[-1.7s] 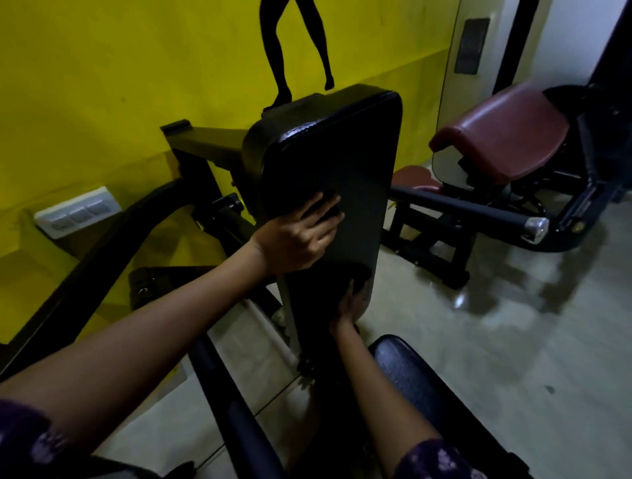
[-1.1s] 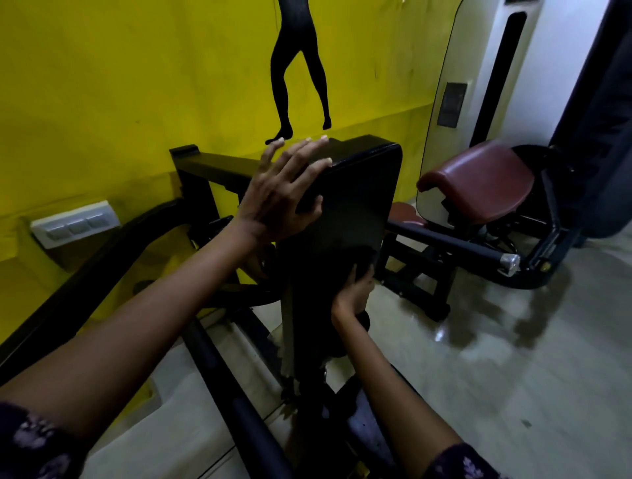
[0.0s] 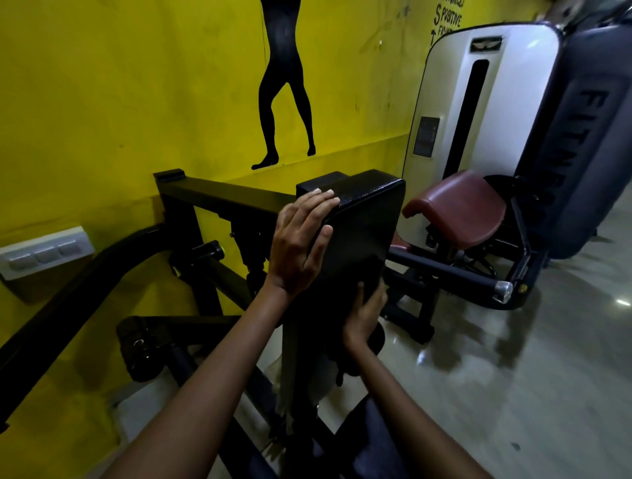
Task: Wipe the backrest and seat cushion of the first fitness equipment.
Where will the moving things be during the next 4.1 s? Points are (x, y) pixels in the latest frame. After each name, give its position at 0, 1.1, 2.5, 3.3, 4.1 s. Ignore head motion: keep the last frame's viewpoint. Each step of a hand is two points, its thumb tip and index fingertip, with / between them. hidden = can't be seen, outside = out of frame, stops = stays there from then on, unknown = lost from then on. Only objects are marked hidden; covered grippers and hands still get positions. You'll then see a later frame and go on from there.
dark navy cleaning cloth: (370, 286) (403, 193) (407, 187) (388, 232) (392, 241)
left hand: (326, 219)/(332, 196) (330, 219)/(330, 198) (333, 203)/(323, 204) (393, 200)/(370, 177) (390, 198)/(379, 172)
right hand: (364, 274)/(377, 269) (399, 190)/(407, 178) (384, 170)/(381, 164) (386, 219)/(373, 208) (381, 220)/(383, 221)

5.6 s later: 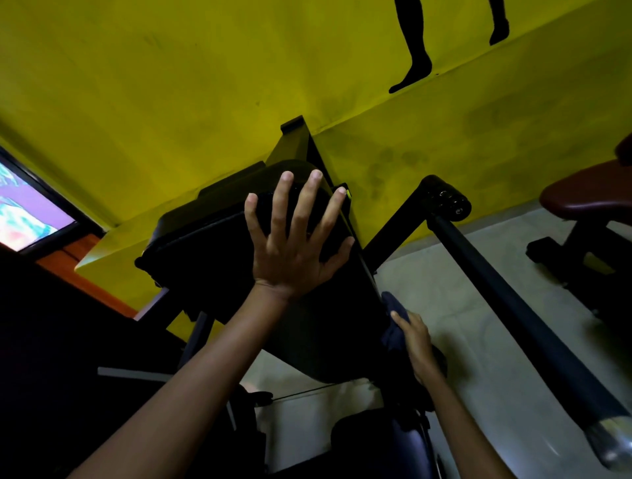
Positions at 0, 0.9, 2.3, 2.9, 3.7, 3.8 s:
dark navy cleaning cloth: (399, 336) (405, 334) (354, 209) (258, 201) (193, 231) (193, 220)
left hand: (350, 230)/(335, 182) (348, 229)/(335, 184) (228, 259)/(169, 220) (214, 270)/(158, 223) (197, 346)/(162, 305) (195, 366)/(161, 329)
right hand: (393, 316)/(392, 314) (389, 297)/(387, 297) (247, 190)/(267, 167) (168, 232)/(191, 194) (136, 277)/(157, 236) (135, 267)/(159, 228)

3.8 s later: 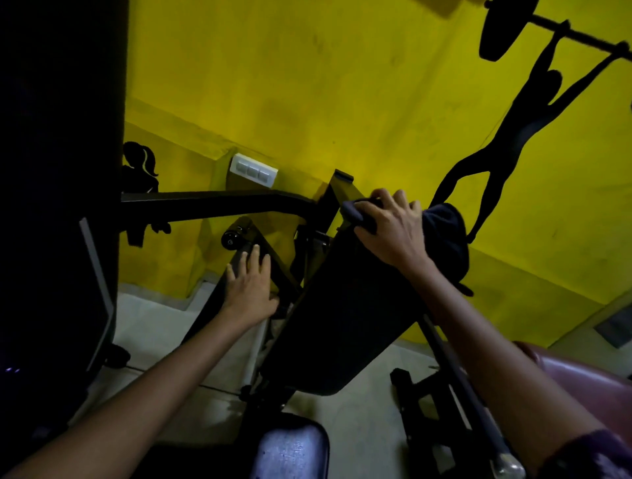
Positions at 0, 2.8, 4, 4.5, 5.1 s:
dark navy cleaning cloth: (425, 235) (329, 301) (418, 249) (415, 249) (458, 281)
left hand: (275, 297)/(263, 252) (216, 318)/(221, 283) (226, 324)/(221, 281) (230, 327)/(221, 284) (388, 224)/(377, 205)
right hand: (357, 221)/(364, 208) (306, 302)/(308, 288) (383, 217)/(393, 210) (369, 224)/(375, 206) (432, 245)/(441, 233)

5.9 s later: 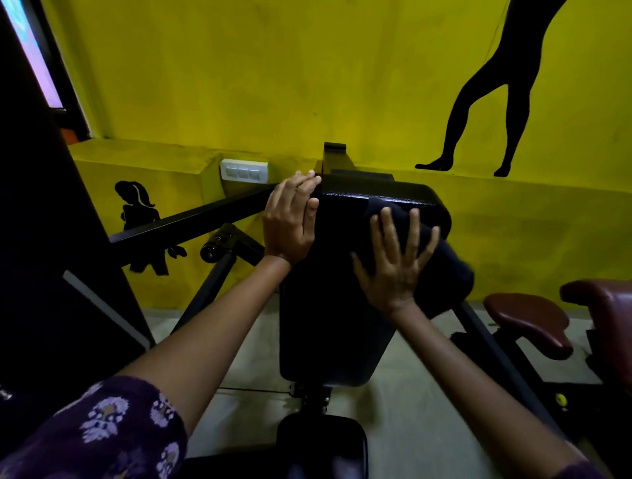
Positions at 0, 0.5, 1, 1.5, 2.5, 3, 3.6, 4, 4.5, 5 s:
dark navy cleaning cloth: (420, 257) (413, 280) (386, 301) (417, 422) outside outside outside outside (357, 470) (366, 449)
left hand: (308, 192)/(313, 177) (309, 192)/(313, 175) (317, 190)/(311, 174) (315, 409)/(309, 365) outside outside outside outside stops
right hand: (355, 246)/(376, 209) (349, 291)/(332, 264) (332, 302)/(317, 287) (356, 438)/(347, 398) outside outside outside outside/(346, 464) outside/(343, 445) (336, 449)/(348, 416)

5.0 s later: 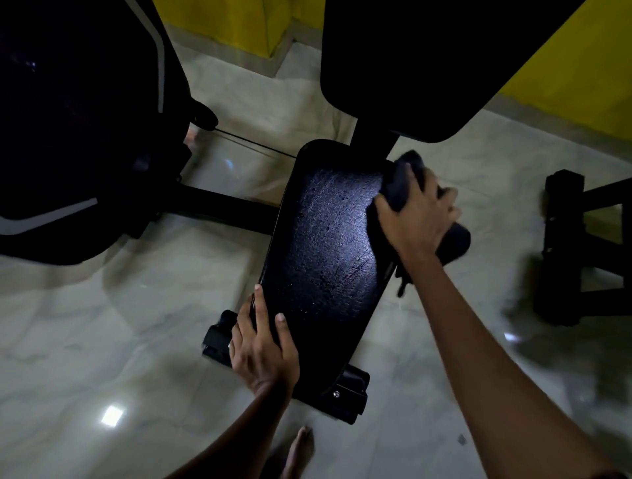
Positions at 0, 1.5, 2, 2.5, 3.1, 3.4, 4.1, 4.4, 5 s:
dark navy cleaning cloth: (420, 209) (406, 197) (390, 206) (366, 234) (374, 259) (374, 210) (334, 232) (400, 179) (397, 217)
right hand: (375, 195)/(408, 164) (351, 221)/(341, 185) (339, 245)/(319, 212) (320, 274)/(298, 240) (328, 300)/(305, 262) (309, 233)/(306, 193) (279, 260)/(268, 222) (336, 175)/(346, 137) (351, 216)/(362, 176)

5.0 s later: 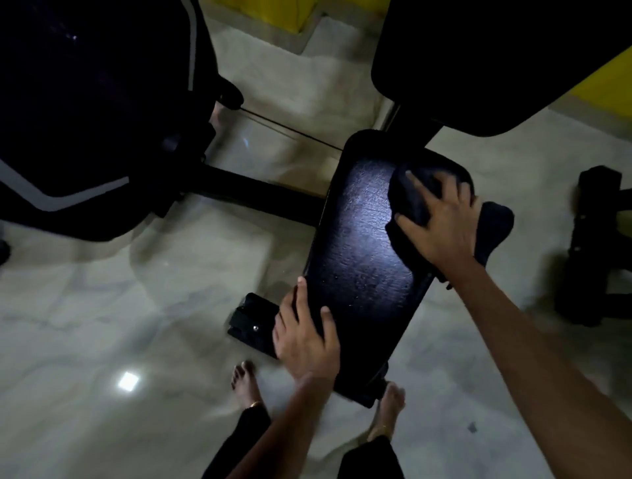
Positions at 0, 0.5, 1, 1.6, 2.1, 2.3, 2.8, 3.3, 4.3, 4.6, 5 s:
dark navy cleaning cloth: (446, 217) (422, 254) (430, 269) (374, 329) (358, 350) (326, 375) (331, 397) (364, 397) (410, 334) (436, 297) (428, 315)
left hand: (324, 306)/(302, 280) (370, 169)/(382, 147) (384, 170)/(394, 152) (388, 174)/(397, 154) (392, 178)/(399, 153) (391, 182)/(399, 153) (383, 245)/(399, 208) (394, 271)/(391, 225) (392, 269)/(386, 223) stops
right hand: (398, 212)/(411, 171) (366, 244)/(392, 207) (394, 255)/(428, 229) (326, 272)/(366, 248) (317, 288)/(361, 271) (283, 337)/(322, 308) (302, 357)/(342, 345) (348, 363)/(381, 350) (403, 319)/(411, 301) (441, 277)/(436, 264) (416, 309)/(427, 291)

